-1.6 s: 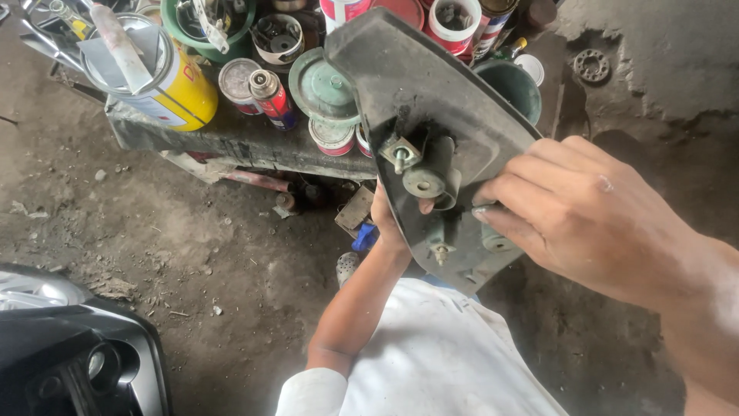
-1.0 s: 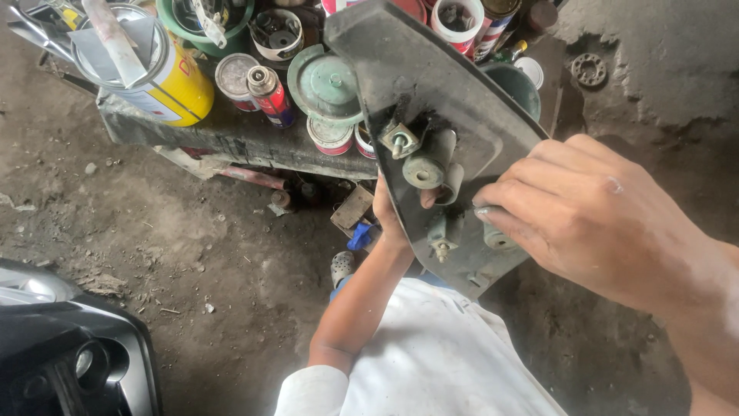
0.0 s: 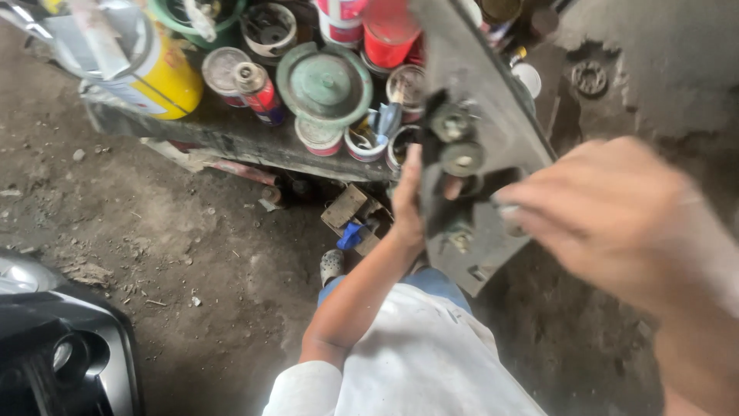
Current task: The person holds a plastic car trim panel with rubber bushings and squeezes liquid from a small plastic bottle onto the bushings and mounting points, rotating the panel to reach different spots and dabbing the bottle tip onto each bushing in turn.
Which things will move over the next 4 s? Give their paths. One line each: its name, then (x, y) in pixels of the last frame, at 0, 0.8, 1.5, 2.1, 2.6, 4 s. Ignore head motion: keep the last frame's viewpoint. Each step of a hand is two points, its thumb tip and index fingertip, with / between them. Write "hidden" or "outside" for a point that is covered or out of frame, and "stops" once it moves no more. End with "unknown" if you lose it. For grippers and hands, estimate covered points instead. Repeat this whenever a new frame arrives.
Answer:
grey plastic car trim panel: (479, 144) (302, 195) (277, 136) (405, 130) (433, 146) (456, 166)
small white plastic squeeze bottle: hidden (457, 191) (535, 138) (529, 190) (527, 178) (518, 173)
left hand: (408, 153)/(445, 166) (316, 214)/(283, 205) (283, 172)/(247, 162) (312, 104)/(369, 74) (360, 104)/(418, 124) (378, 99)/(439, 140)
right hand: (518, 221)/(517, 200) (455, 198)/(468, 186) (534, 159)/(545, 123) (573, 214)/(571, 168) (548, 183)/(578, 131) (524, 180)/(568, 131)

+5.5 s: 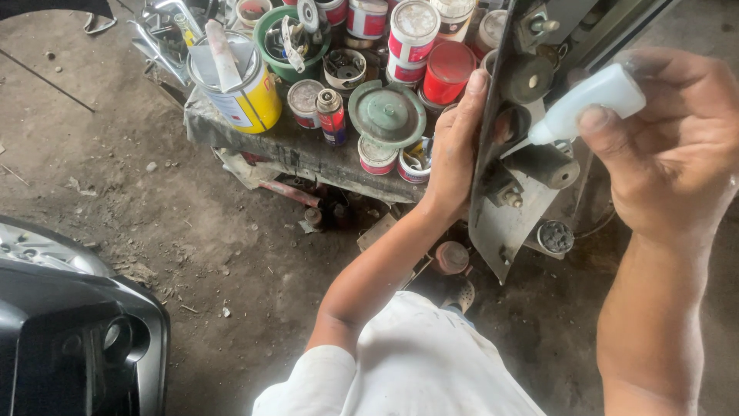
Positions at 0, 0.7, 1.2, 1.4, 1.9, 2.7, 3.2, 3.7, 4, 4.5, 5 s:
grey plastic car trim panel: (522, 136) (521, 141) (473, 133) (473, 133) (477, 133) (479, 135) (478, 137) (449, 151) (433, 161) (403, 210) (418, 236)
small white plastic squeeze bottle: (587, 107) (599, 107) (608, 105) (611, 103) (609, 101) (595, 100) (611, 93) (655, 167) (603, 198) (532, 207) (497, 199)
left hand: (470, 80)/(505, 125) (465, 89)/(503, 129) (389, 110)/(431, 124) (391, 108)/(434, 120) (393, 107)/(435, 120) (396, 109)/(440, 119) (395, 108)/(440, 113) (398, 130)/(430, 134) (401, 158)/(417, 160) (375, 212)/(373, 203) (356, 224)/(379, 213)
right hand: (589, 108)/(628, 72) (596, 113)/(632, 81) (563, 122)/(594, 82) (554, 126)/(585, 83) (558, 121)/(591, 76) (554, 122)/(583, 83) (588, 112)/(614, 82) (654, 192)/(657, 183) (583, 231)/(595, 221) (506, 234)/(509, 224) (483, 212)/(493, 204)

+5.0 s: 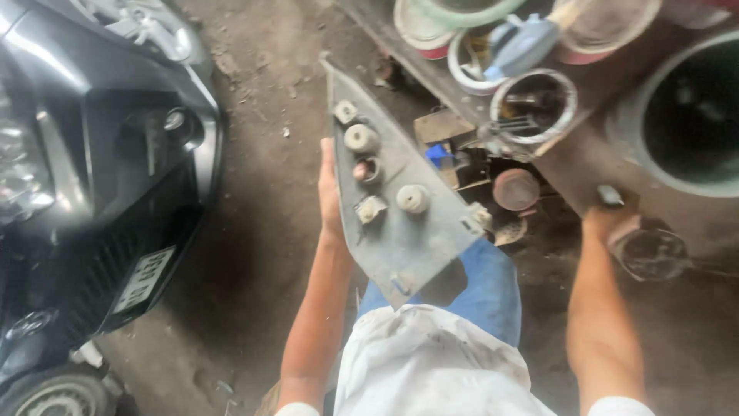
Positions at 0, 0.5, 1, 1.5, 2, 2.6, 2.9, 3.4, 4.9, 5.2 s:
grey plastic car trim panel: (398, 196) (407, 205) (425, 226) (489, 238) (480, 214) (391, 189) (379, 186) (417, 184) (515, 288) (458, 320)
small white plastic squeeze bottle: (610, 195) (622, 214) stops
left hand: (324, 142)/(358, 142) (349, 132)/(377, 138) (444, 149)/(440, 196) (492, 208)/(473, 223) (431, 243)/(433, 238) (364, 216)/(362, 213) (352, 215)/(354, 220) (374, 224)/(374, 225) (452, 290)/(449, 282) (411, 312)/(416, 311)
right hand: (598, 193)/(623, 190) (605, 264)/(643, 265) (483, 238)/(513, 187) (538, 241)/(539, 189) (558, 221)/(530, 198) (640, 275)/(654, 275) (640, 271)/(652, 271) (663, 271)/(670, 274) (692, 324)/(704, 297) (519, 401)/(536, 357)

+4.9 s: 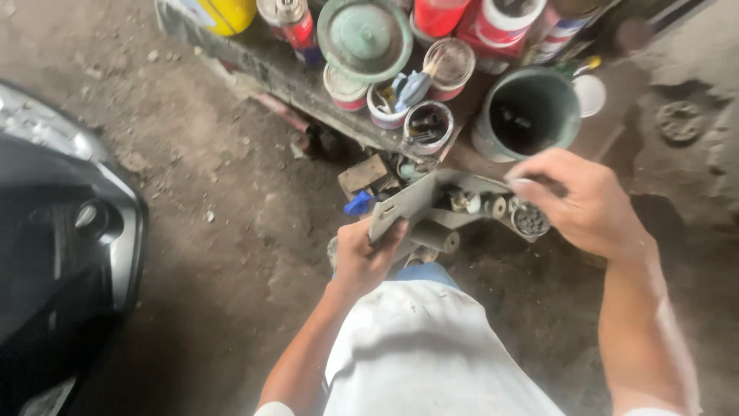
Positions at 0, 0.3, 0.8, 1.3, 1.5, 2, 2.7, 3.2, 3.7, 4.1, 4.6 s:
grey plastic car trim panel: (439, 208) (412, 230) (383, 234) (376, 240) (373, 241) (370, 243) (366, 252) (369, 255) (377, 257) (387, 254) (404, 234)
left hand: (403, 226)/(399, 225) (382, 241)/(385, 242) (356, 250)/(359, 249) (351, 255)/(354, 251) (351, 256)/(355, 249) (345, 261)/(349, 258) (339, 269)/(347, 252) (341, 272)/(347, 249) (347, 275)/(349, 250) (344, 281)/(350, 252) (357, 280)/(357, 244)
right hand: (524, 181)/(524, 169) (455, 217)/(454, 194) (416, 233)/(421, 208) (407, 237)/(407, 214) (408, 241)/(404, 217) (420, 249)/(395, 227) (438, 267)/(416, 232) (428, 277)/(410, 250) (442, 284)/(419, 253) (453, 287)/(430, 252) (452, 328)/(434, 296)

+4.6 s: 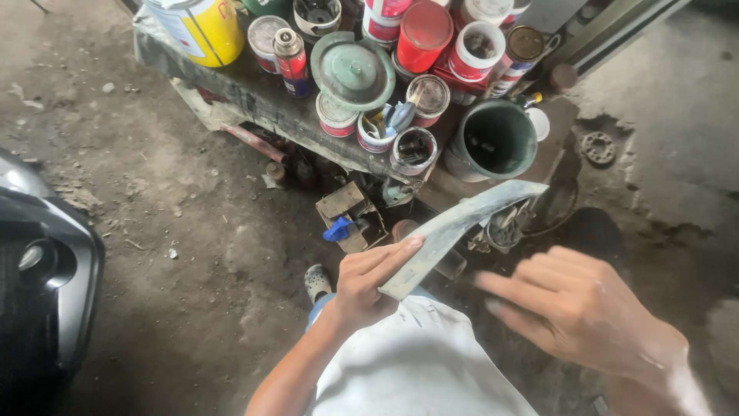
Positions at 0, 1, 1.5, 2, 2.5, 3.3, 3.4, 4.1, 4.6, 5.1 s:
grey plastic car trim panel: (453, 229) (363, 213) (402, 188) (395, 217) (394, 214) (384, 213) stops
small white plastic squeeze bottle: (458, 212) (458, 216) (543, 202) (524, 176) (526, 170) (491, 171) (489, 171) (492, 168) (496, 170) (501, 168)
left hand: (403, 279)/(417, 240) (347, 253)/(335, 253) (364, 227)/(364, 207) (364, 241)/(369, 218) (364, 241)/(367, 220) (359, 240)/(365, 217) stops
right hand: (503, 305)/(487, 279) (454, 217)/(465, 211) (550, 215)/(544, 189) (538, 187)/(541, 164) (538, 184)/(550, 148) (491, 183)/(509, 149) (489, 182)/(508, 146) (489, 179)/(511, 142) (492, 180)/(514, 140) (498, 179)/(518, 139)

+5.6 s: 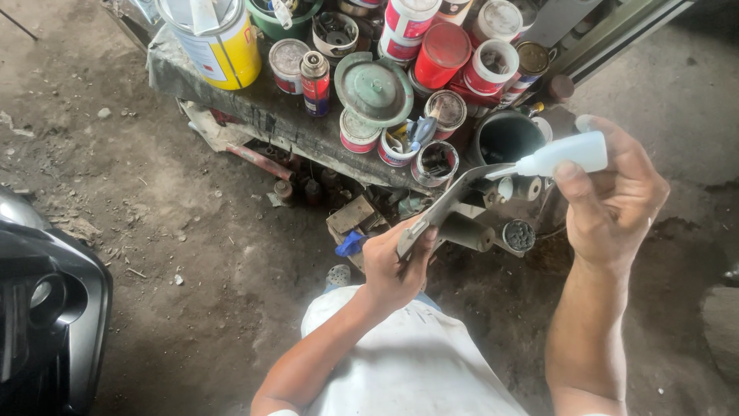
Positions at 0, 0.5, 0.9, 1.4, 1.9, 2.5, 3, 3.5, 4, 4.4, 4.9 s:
grey plastic car trim panel: (457, 203) (459, 206) (463, 210) (440, 215) (395, 227) (348, 238) (364, 201) (310, 235) (366, 215) (414, 192) (420, 210)
small white plastic squeeze bottle: (562, 156) (562, 160) (570, 167) (565, 187) (498, 209) (478, 222) (463, 208) (463, 208) (463, 208) (463, 208) hidden
left hand: (433, 231)/(437, 212) (436, 232)/(440, 215) (440, 238)/(443, 220) (419, 237)/(416, 234) (380, 246)/(381, 255) (348, 262)/(337, 265) (375, 210)/(353, 223) (314, 267)/(294, 284) (360, 250)/(357, 249) (401, 224)/(396, 207) (412, 230)/(409, 206)
right hand: (567, 165)/(585, 128) (567, 171)/(583, 137) (573, 175)/(593, 136) (571, 197)/(577, 182) (493, 218)/(498, 207) (470, 228)/(478, 222) (494, 245)/(498, 240) (498, 245)/(502, 243) (510, 239)/(513, 240) (512, 206)/(513, 205) (442, 208)/(443, 194)

